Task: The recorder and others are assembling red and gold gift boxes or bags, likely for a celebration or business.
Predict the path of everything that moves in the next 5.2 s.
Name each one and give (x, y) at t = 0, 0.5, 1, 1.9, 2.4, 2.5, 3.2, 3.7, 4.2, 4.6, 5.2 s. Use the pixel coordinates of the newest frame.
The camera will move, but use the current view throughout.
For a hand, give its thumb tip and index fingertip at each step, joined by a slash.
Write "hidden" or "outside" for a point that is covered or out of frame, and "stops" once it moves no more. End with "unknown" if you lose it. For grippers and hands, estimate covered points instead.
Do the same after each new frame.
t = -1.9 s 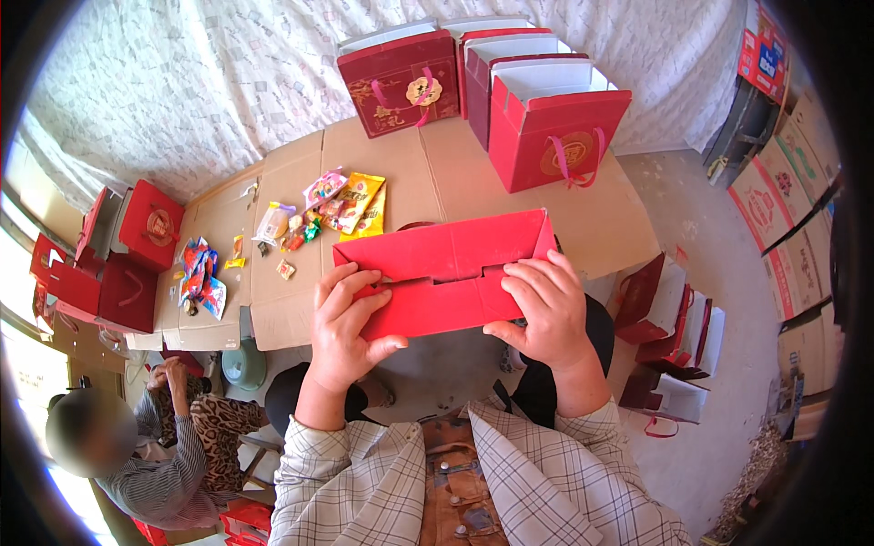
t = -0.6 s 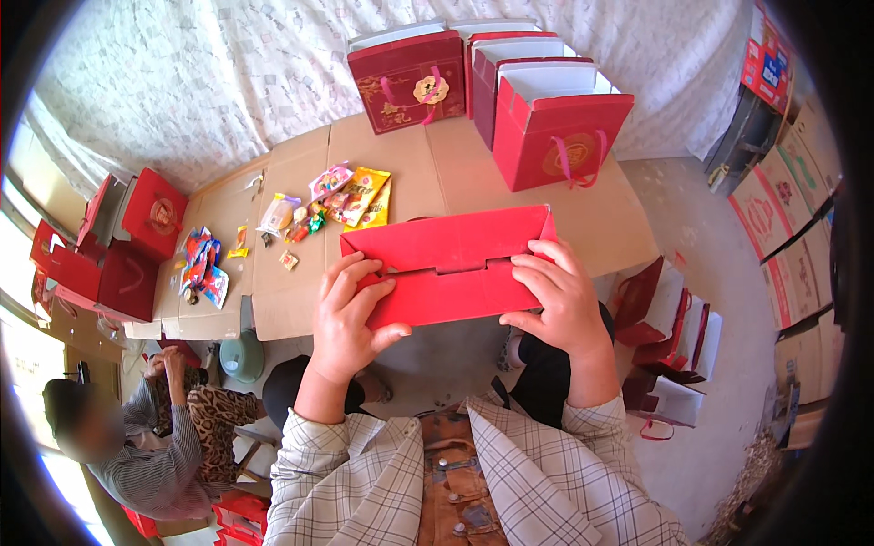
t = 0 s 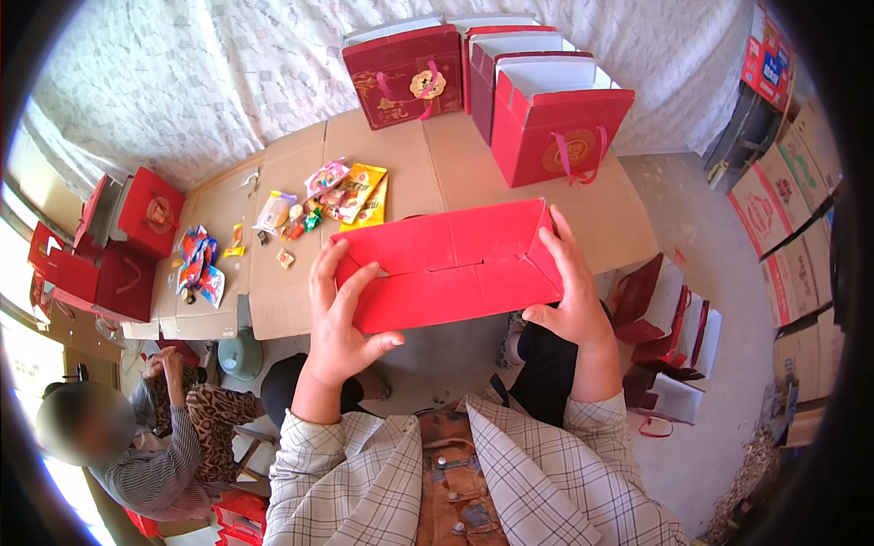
red gift box with ribbon handles: (447, 265) (446, 265) (446, 268) (449, 267) (452, 270) (452, 273) (471, 275) (350, 222) (338, 253) (366, 256) (358, 251)
left hand: (412, 338)/(372, 268) (397, 342)/(360, 244) (405, 343)/(367, 252) (411, 341)/(370, 247) (403, 352)/(383, 252) (401, 351)/(384, 252) (426, 346)/(415, 257) (336, 311)/(272, 257) (289, 324)/(318, 300) (315, 326)/(355, 305) (319, 327)/(360, 312)
right hand: (517, 316)/(543, 229) (528, 328)/(548, 223) (529, 322)/(539, 213) (568, 304)/(564, 205) (593, 278)/(549, 219) (594, 282)/(553, 219) (590, 274)/(559, 251) (536, 281)/(524, 247) (465, 333)/(451, 272) (428, 366)/(433, 310) (417, 366)/(400, 343)

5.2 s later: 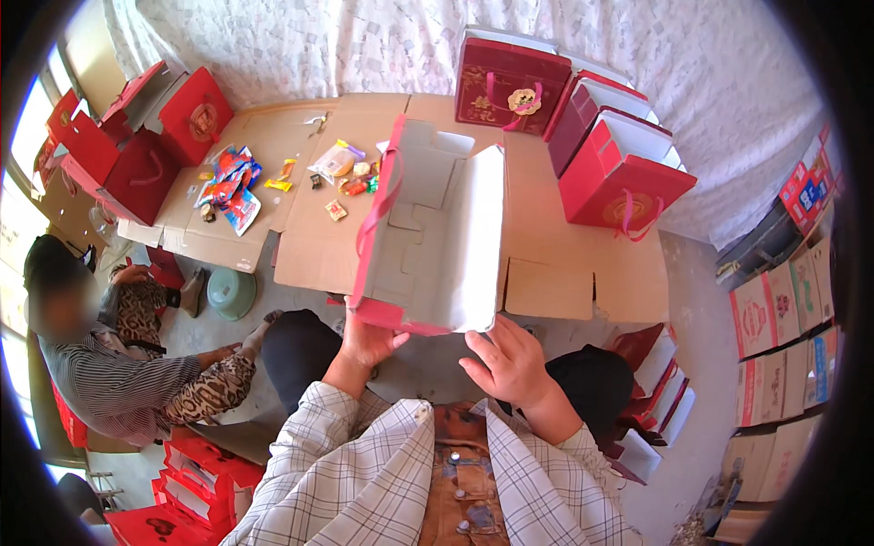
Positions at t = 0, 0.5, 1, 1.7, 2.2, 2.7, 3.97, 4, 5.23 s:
red gift box with ribbon handles: (429, 229) (378, 221) (366, 215) (421, 221) (519, 239) (629, 243) (650, 247) (650, 247) (641, 253)
left hand: (347, 291)/(395, 288) (324, 302)/(353, 296) (338, 304)/(316, 281) (390, 315)/(355, 265) (476, 331)/(462, 282) (543, 356)/(575, 315) (294, 321)/(324, 304) (293, 322)/(322, 304) unknown
right hand: (464, 357)/(468, 330) (457, 357)/(454, 316) (480, 350)/(485, 313) (505, 332)/(524, 297) (562, 317)/(579, 298) (572, 317)/(607, 294) (625, 268)/(646, 250) (627, 267)/(647, 248) (629, 261)/(635, 255)

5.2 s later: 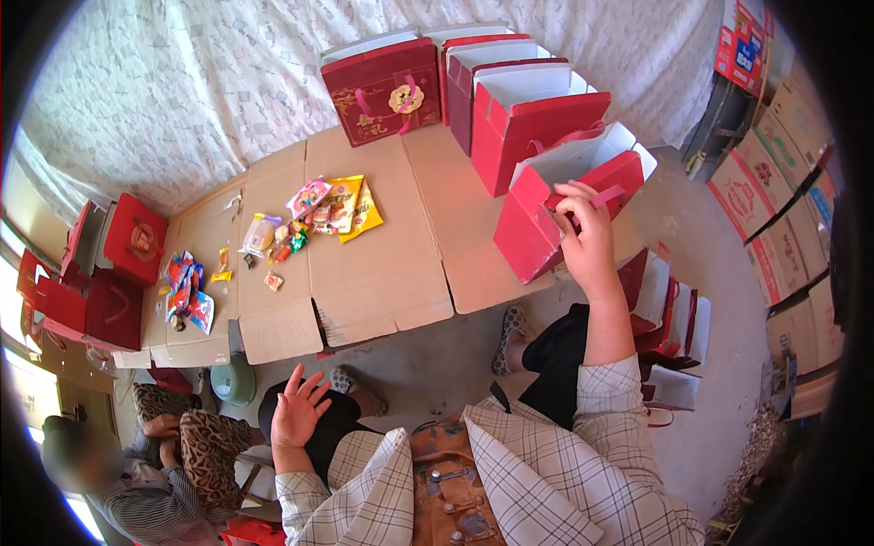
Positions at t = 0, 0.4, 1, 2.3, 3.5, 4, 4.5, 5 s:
red gift box with ribbon handles: (567, 202) (567, 202) (568, 199) (570, 171) stops
right hand: (558, 216)/(561, 208) (552, 240)/(572, 206) (525, 267)/(572, 248) (550, 176)/(561, 152) (560, 163)/(560, 146) (562, 165)/(564, 149) (564, 202)/(575, 177) (559, 231)/(559, 224)

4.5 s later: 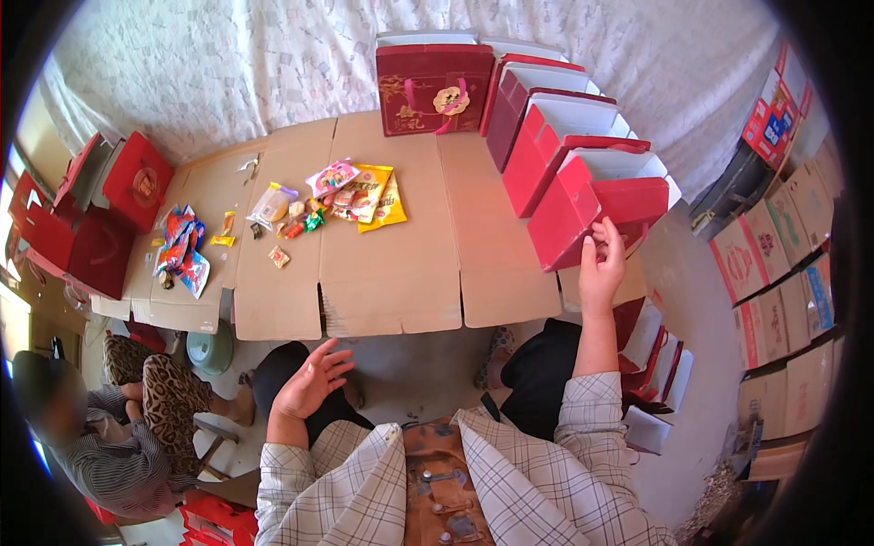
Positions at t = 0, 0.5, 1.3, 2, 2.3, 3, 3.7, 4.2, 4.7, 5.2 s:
left hand: (311, 365)/(334, 340) (270, 377)/(295, 351) (276, 374)/(299, 346) (266, 382)/(288, 351) (281, 369)/(303, 341) (324, 355)/(346, 335) (311, 370)/(334, 346) (343, 363)/(366, 343) (343, 374)/(362, 349) (352, 377)/(370, 351)
right hand: (589, 238)/(605, 217) (575, 264)/(577, 258) (549, 281)/(553, 280) (590, 311)/(594, 299) (594, 307)/(595, 293) (480, 356)/(487, 320) (434, 375)/(425, 343) (446, 366)/(441, 345) (451, 361)/(451, 359) (452, 360)/(452, 357)

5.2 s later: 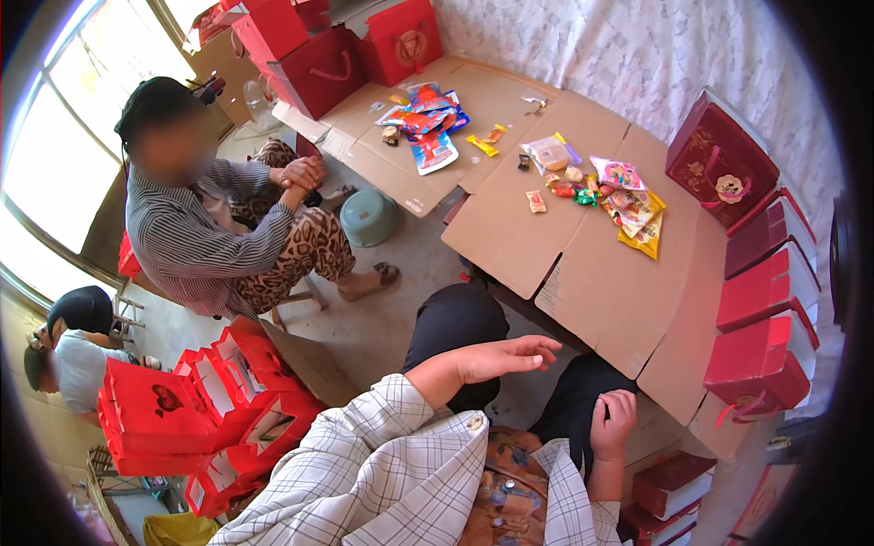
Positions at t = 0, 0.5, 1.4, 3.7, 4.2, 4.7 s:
left hand: (542, 360)/(560, 346) (544, 342)/(551, 335) (546, 341)/(553, 332) unknown
right hand: (601, 401)/(603, 399) (604, 403)/(606, 401) (643, 396)/(659, 377) unknown

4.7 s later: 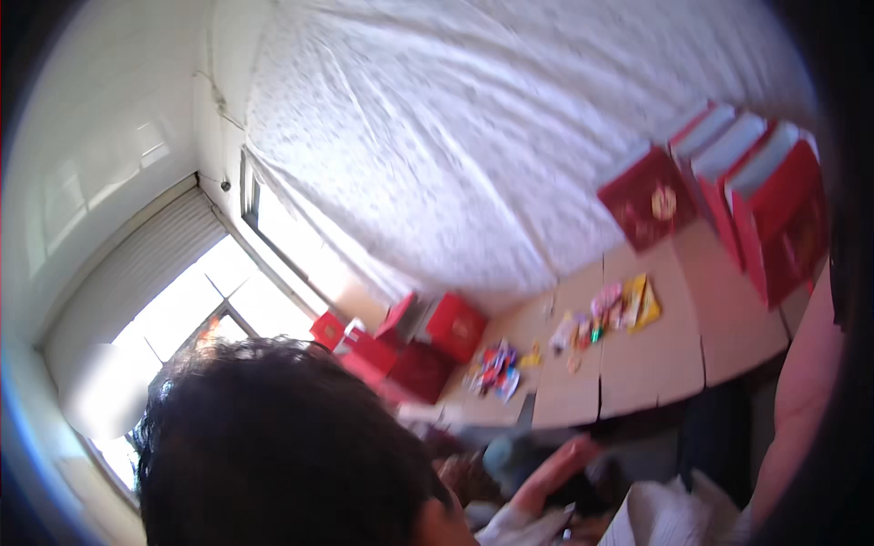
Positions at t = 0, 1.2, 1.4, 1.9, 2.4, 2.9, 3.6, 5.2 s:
left hand: (577, 454)/(593, 444) (576, 455)/(588, 443) (577, 455)/(590, 444) (576, 452)/(590, 441) (584, 451)/(596, 439) (594, 443)/(611, 434) (635, 437)/(646, 435) outside

